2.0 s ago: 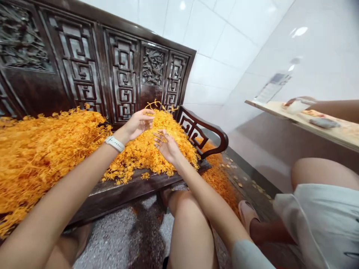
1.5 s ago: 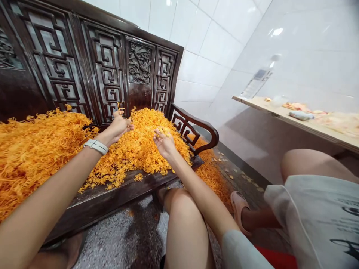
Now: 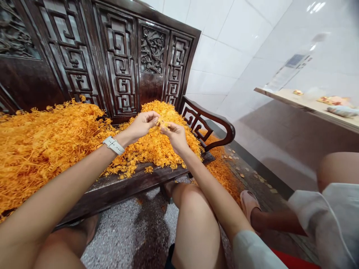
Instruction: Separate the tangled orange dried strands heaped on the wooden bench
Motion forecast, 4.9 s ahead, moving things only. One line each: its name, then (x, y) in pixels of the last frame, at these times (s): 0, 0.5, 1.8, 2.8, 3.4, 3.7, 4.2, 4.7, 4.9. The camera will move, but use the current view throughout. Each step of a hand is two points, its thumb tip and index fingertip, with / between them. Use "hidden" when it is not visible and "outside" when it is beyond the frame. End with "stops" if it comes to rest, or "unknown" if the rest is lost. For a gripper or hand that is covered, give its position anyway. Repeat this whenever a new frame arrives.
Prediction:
orange dried flower sprig: (159, 121) (153, 120) (119, 96) (160, 126) (138, 109) (130, 110) (140, 119) (143, 127) (145, 132)
left hand: (164, 119)/(159, 122) (161, 121)/(157, 122) (129, 103)/(128, 104) (166, 126)/(152, 134) (144, 110)/(131, 117) (135, 110)/(127, 118) (144, 119)/(135, 125) (145, 130)/(139, 134) (145, 134)/(139, 138)
right hand: (158, 126)/(160, 125) (154, 128)/(156, 130) (125, 192)/(120, 190) (163, 122)/(165, 124) (144, 166)/(140, 176) (160, 167)/(147, 166) (139, 127)/(144, 130) (142, 129)/(143, 123) (143, 133)/(145, 132)

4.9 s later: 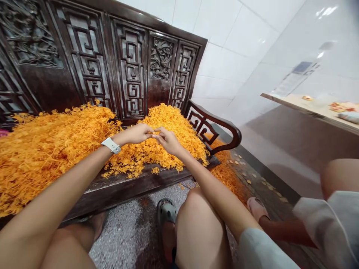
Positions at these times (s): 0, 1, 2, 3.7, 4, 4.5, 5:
orange dried flower sprig: (154, 134) (132, 100) (148, 113) (169, 124) (166, 124) (158, 113) (168, 126)
left hand: (154, 136)/(148, 140) (130, 77)/(136, 90) (148, 94)/(152, 103) (169, 126)/(166, 126) (163, 119)/(161, 123) (167, 112)/(160, 118) (168, 121)/(166, 125)
right hand: (152, 135)/(153, 134) (158, 127)/(157, 120) (153, 139)/(151, 130) (172, 124)/(177, 121) (170, 126)/(172, 128) (175, 121)/(171, 119) (172, 123)/(167, 121)

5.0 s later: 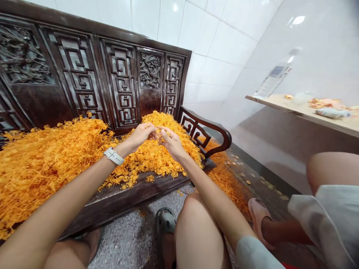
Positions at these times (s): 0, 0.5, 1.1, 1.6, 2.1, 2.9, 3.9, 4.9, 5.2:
orange dried flower sprig: (157, 134) (159, 131) (159, 135) (154, 133) (149, 131) (152, 132) (147, 121) (120, 119) (139, 118)
left hand: (158, 129)/(156, 133) (167, 132)/(160, 135) (163, 137)/(156, 141) unknown
right hand: (160, 130)/(157, 128) (165, 131)/(166, 129) (163, 135)/(167, 137) (166, 155)/(161, 157) (154, 134)/(156, 129) (158, 143)/(156, 147) (164, 127)/(159, 127) (162, 131)/(160, 138) (150, 135)/(150, 132)

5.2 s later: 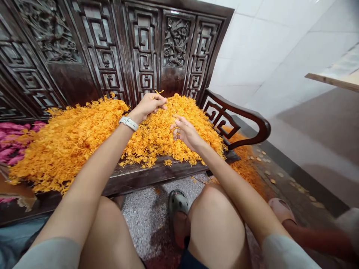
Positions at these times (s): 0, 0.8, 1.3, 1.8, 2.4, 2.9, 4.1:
orange dried flower sprig: (163, 102) (163, 113) (148, 99) (157, 96) (166, 111) (150, 97) (175, 106)
left hand: (166, 100)/(165, 104) (163, 106)/(164, 109) (145, 95)/(144, 98) (161, 93)/(159, 98) (166, 107)/(166, 111) (149, 94)/(149, 99) (173, 90)/(172, 92)
right hand: (174, 121)/(173, 117) (163, 129)/(172, 138) (173, 123)/(171, 133) (179, 121)/(184, 121) (174, 122)/(183, 139) (176, 130)/(176, 139) (176, 118)/(174, 129)

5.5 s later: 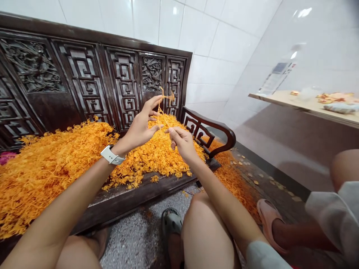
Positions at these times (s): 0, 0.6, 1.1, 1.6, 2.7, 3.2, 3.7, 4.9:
orange dried flower sprig: (163, 111) (182, 113) (171, 124) (269, 129) hidden hidden hidden hidden
orange dried flower sprig: hidden hidden hidden hidden hidden hidden (125, 154) (180, 126)
left hand: (164, 127)/(163, 101) (139, 114)/(132, 105) (137, 114)/(128, 104) unknown
right hand: (169, 128)/(166, 135) (179, 124)/(178, 126) (175, 126)/(176, 135) (227, 116)/(207, 122) (137, 173)/(137, 172) (128, 155)/(130, 155) (128, 151)/(137, 153) (183, 118)/(189, 132)

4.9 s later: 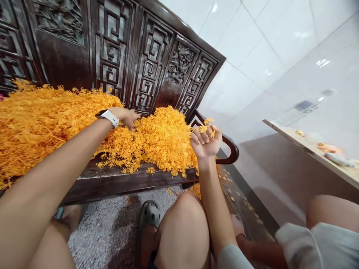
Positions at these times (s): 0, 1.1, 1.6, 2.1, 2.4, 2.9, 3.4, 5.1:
orange dried flower sprig: (203, 128) (196, 114) (166, 105) (179, 106) (190, 108) (180, 122) (147, 103) (151, 105)
left hand: (142, 126)/(146, 116) (192, 127)/(183, 126) (164, 114)/(161, 116) unknown
right hand: (212, 121)/(209, 137) (192, 122)/(189, 134) unknown

